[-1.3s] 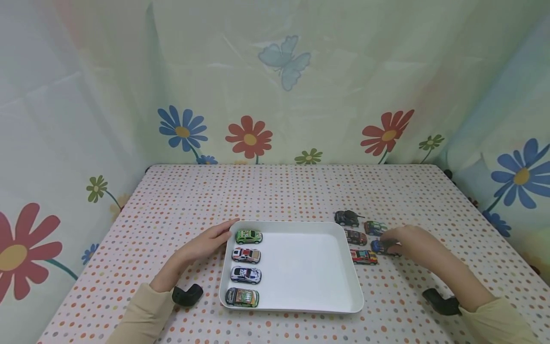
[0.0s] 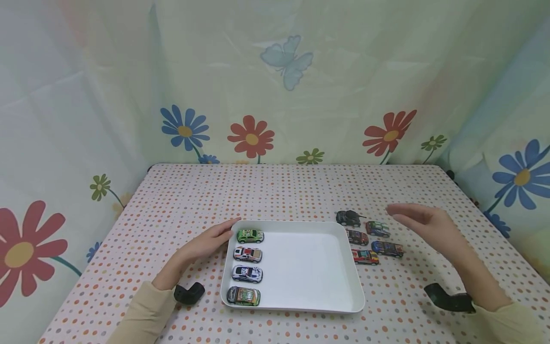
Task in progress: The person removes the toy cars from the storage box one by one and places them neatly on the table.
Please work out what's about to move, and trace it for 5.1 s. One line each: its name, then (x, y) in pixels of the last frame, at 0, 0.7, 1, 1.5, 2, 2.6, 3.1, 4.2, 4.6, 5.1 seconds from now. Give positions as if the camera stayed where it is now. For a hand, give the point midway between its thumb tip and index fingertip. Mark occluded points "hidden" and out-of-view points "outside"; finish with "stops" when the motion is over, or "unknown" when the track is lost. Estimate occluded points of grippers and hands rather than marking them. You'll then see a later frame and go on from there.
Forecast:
light green toy car: (250, 235) (250, 235) (250, 235) (250, 236) (250, 237) (251, 238) (247, 232) (231, 207) (236, 212) (236, 212)
left hand: (250, 224) (260, 228) (262, 231) (263, 235) (262, 238) (264, 238) (259, 232) (242, 208) (246, 212) (246, 212)
right hand: (401, 214) (346, 241) (343, 245) (344, 246) (347, 247) (351, 245) stops

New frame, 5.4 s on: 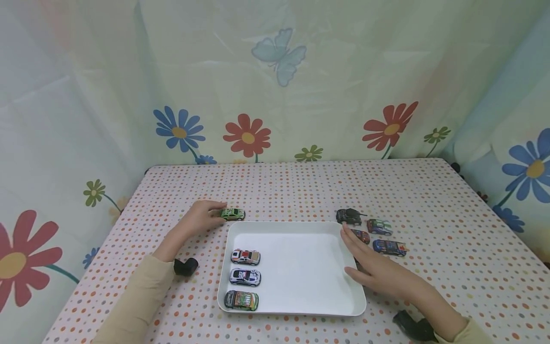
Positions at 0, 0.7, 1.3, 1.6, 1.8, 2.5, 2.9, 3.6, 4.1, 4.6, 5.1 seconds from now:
red and white toy car: (246, 257) (246, 257) (246, 257) (247, 256) (250, 256) (223, 219) (211, 220) (216, 229) stops
left hand: (239, 212) (262, 243) (257, 261) (260, 258) (263, 257) (239, 220) (226, 220) (228, 229) (230, 221) (270, 249) (258, 282)

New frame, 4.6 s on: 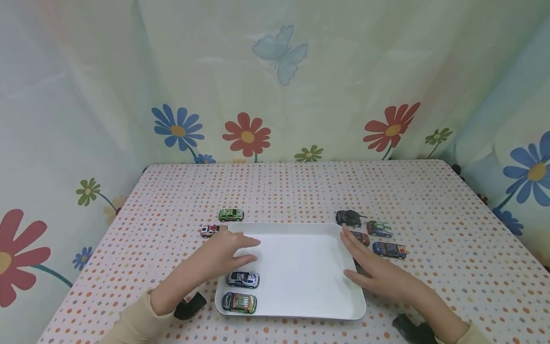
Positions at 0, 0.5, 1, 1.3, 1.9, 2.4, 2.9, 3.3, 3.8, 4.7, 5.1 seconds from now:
white and navy toy car: (243, 279) (244, 278) (243, 279) (247, 276) (229, 243) (202, 251) (205, 257) stops
dark green multicolored toy car: (239, 303) (239, 303) (239, 303) (239, 303) (239, 303) (239, 303) (239, 303) (239, 303) (239, 303) (245, 304) (258, 298)
left hand: (269, 251) (257, 284) (253, 283) (255, 281) (241, 244) (213, 254) (216, 260) (219, 260) (250, 267) (247, 304) (260, 297)

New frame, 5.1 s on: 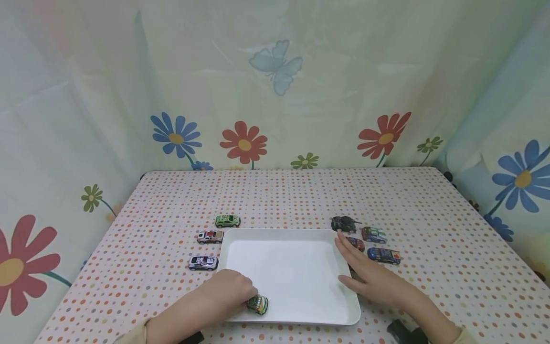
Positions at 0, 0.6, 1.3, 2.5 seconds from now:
dark green multicolored toy car: (253, 303) (207, 258) (190, 269) (198, 283)
left hand: (256, 302) (216, 261) (199, 272) (214, 236)

